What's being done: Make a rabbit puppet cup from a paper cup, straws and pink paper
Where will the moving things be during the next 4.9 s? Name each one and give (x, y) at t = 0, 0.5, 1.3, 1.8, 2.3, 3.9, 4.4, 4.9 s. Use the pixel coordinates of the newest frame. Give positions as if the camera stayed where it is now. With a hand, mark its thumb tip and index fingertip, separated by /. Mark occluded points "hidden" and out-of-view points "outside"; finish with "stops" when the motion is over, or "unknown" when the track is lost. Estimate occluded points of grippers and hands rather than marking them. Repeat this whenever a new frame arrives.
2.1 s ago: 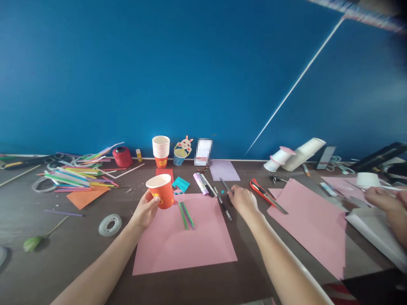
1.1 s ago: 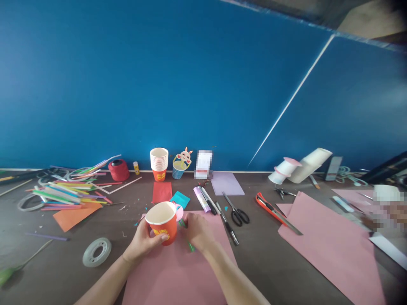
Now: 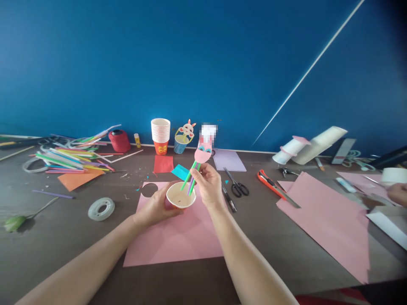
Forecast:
pink paper rabbit face: (203, 152) (192, 161) (186, 164) (172, 158) (175, 157) (172, 185) (159, 174) (147, 158)
green and purple straw bundle: (191, 178) (184, 183) (183, 185) (177, 179) (177, 182) (180, 194) (174, 188) (153, 183)
left hand: (182, 210)/(182, 182) (180, 214)/(179, 180) (182, 187)/(182, 181) (183, 181)/(183, 177) (183, 183)/(187, 178) (183, 196)/(182, 194) (180, 188)/(181, 186) (159, 182)/(160, 172)
right hand: (192, 170)/(194, 171) (183, 179)/(186, 179) (181, 179)/(180, 181) (189, 176)/(185, 175) (183, 187)/(183, 188) (196, 199)/(193, 198) (215, 186)/(214, 188) (239, 191)/(242, 189)

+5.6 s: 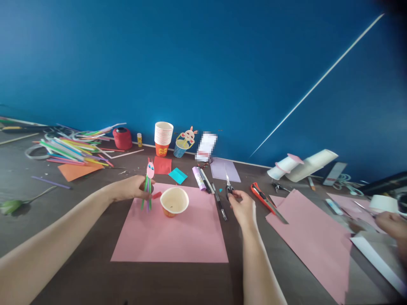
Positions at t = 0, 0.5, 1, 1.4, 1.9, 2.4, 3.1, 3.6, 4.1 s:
red paper cup: (174, 202) (175, 201) (151, 182) (143, 182) (147, 185) (146, 185) (145, 180) (148, 178) (149, 180)
black-handled scissors: (230, 189) (220, 185) (193, 201) (184, 211) (187, 212) (186, 212) (183, 208) (182, 209) (183, 205)
pink paper rabbit face: (150, 170) (136, 172) stops
green and purple straw bundle: (148, 193) (139, 184) (139, 184) (139, 184) (139, 184) (139, 184) hidden hidden hidden
left hand: (151, 195)/(153, 188) (179, 214)/(166, 175) (148, 183)/(157, 175) (154, 184)/(156, 179) (163, 194)/(158, 181) (161, 192)/(158, 184) (158, 191)/(155, 181) stops
right hand: (231, 193)/(231, 192) (219, 191)/(219, 189) (191, 203)/(191, 203) (184, 216)/(187, 217) (188, 215)/(192, 219) (187, 215)/(191, 219) (191, 209)/(186, 221) (185, 211)/(187, 219) (190, 213)/(188, 210)

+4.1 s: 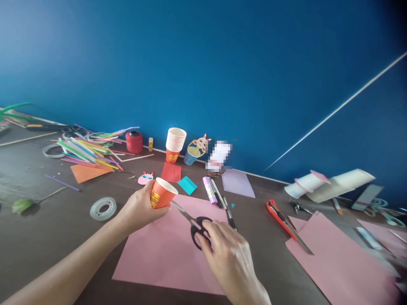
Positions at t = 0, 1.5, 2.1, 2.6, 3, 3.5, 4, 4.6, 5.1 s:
red paper cup: (162, 195) (156, 199) (153, 201) (154, 201) (157, 204) (158, 208) (155, 199) (182, 225) (184, 228)
black-handled scissors: (195, 224) (202, 224) (196, 228) (195, 228) (197, 217) (202, 235) (209, 213) (243, 207) (248, 212)
left hand: (166, 204)/(163, 190) (152, 191)/(166, 192) (149, 185)/(167, 189) (151, 186)/(166, 190) (158, 190)/(165, 194) (154, 212)/(170, 188) (154, 186)/(165, 189) (175, 222)/(184, 204) (175, 230)/(184, 204)
right hand: (203, 233)/(200, 229) (204, 228)/(205, 232) (198, 234)/(201, 236) (198, 235)/(200, 235) (205, 227)/(202, 220) (207, 235)/(206, 243) (216, 218)/(214, 213) (244, 211)/(248, 214) (187, 241)/(187, 225)

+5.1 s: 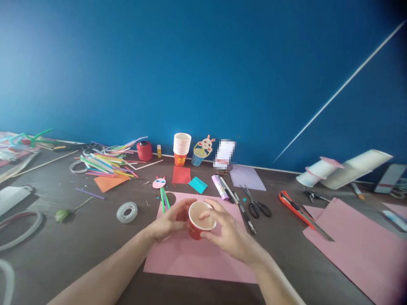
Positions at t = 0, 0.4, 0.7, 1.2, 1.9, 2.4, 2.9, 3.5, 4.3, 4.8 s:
red paper cup: (201, 220) (217, 213) (219, 206) stops
pink paper rabbit face: (159, 182) (159, 182) (159, 182) (158, 182) (165, 177) (228, 174) (209, 188) (209, 189) (206, 199) (214, 198)
green and purple straw bundle: (165, 200) (166, 205) (161, 204) (140, 204) (150, 191) (196, 194) (202, 211) (202, 214) (201, 198) (206, 196)
left hand: (193, 224)/(198, 201) (168, 194)/(160, 196) (167, 198)/(160, 202) (146, 194)/(142, 197) (156, 185)/(152, 182) (201, 184)/(201, 181) (210, 195)/(212, 188) (209, 196)/(211, 193) (208, 202)/(211, 199) (212, 201)/(211, 202)
right hand: (205, 233)/(204, 219) (212, 218)/(219, 204) (200, 222)/(200, 213) (160, 182)/(167, 178) (167, 174)/(174, 163) (234, 172)/(235, 180) (216, 185)/(214, 190) (214, 186)/(215, 192) (213, 200)/(210, 198) (212, 200)/(210, 196)

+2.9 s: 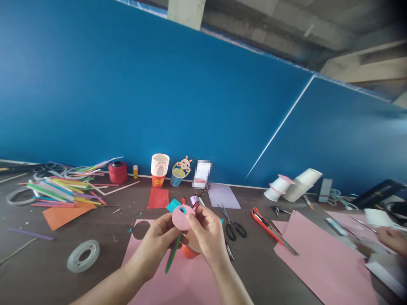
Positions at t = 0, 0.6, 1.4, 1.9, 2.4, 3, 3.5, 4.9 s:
pink paper rabbit face: (182, 217) (184, 218) (178, 231) (185, 229) (177, 221) (159, 255) (161, 259) (160, 261)
green and purple straw bundle: (174, 246) (174, 251) (172, 232) (178, 228) (159, 261) (141, 279) (138, 286) (138, 286)
left hand: (184, 224)/(187, 215) (183, 226)/(185, 221) (181, 234)/(184, 230) (185, 232)/(185, 232) (177, 233)/(177, 232) (146, 260)/(155, 236) (69, 196)/(65, 188) unknown
right hand: (190, 213)/(189, 217) (188, 214)/(189, 220) (186, 232)/(183, 229) (186, 230)/(184, 226) (180, 217)/(184, 229) (165, 256)/(160, 257) (170, 252)/(172, 230) (167, 257)/(163, 252)

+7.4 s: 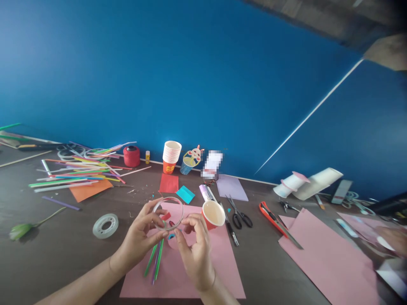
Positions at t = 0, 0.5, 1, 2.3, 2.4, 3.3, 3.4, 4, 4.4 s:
thin white tape roll: (168, 213) (167, 213) (172, 214) (173, 216) (174, 216) (171, 222) (171, 224) (165, 219) (164, 218)
left hand: (167, 231)/(166, 229) (168, 232)/(164, 234) (165, 220)/(162, 227) (158, 213)/(164, 211) (159, 213)/(166, 210) (161, 214)/(165, 216) (160, 215)/(167, 216) (167, 237)/(173, 232) (167, 239)/(173, 234)
right hand: (180, 229)/(182, 227) (180, 228)/(180, 227) (180, 230)/(179, 221) (184, 223)/(181, 216) (184, 223)/(180, 217) (179, 233)/(177, 226) (178, 234)/(176, 226) (178, 232)/(177, 229) (178, 230)/(177, 233)

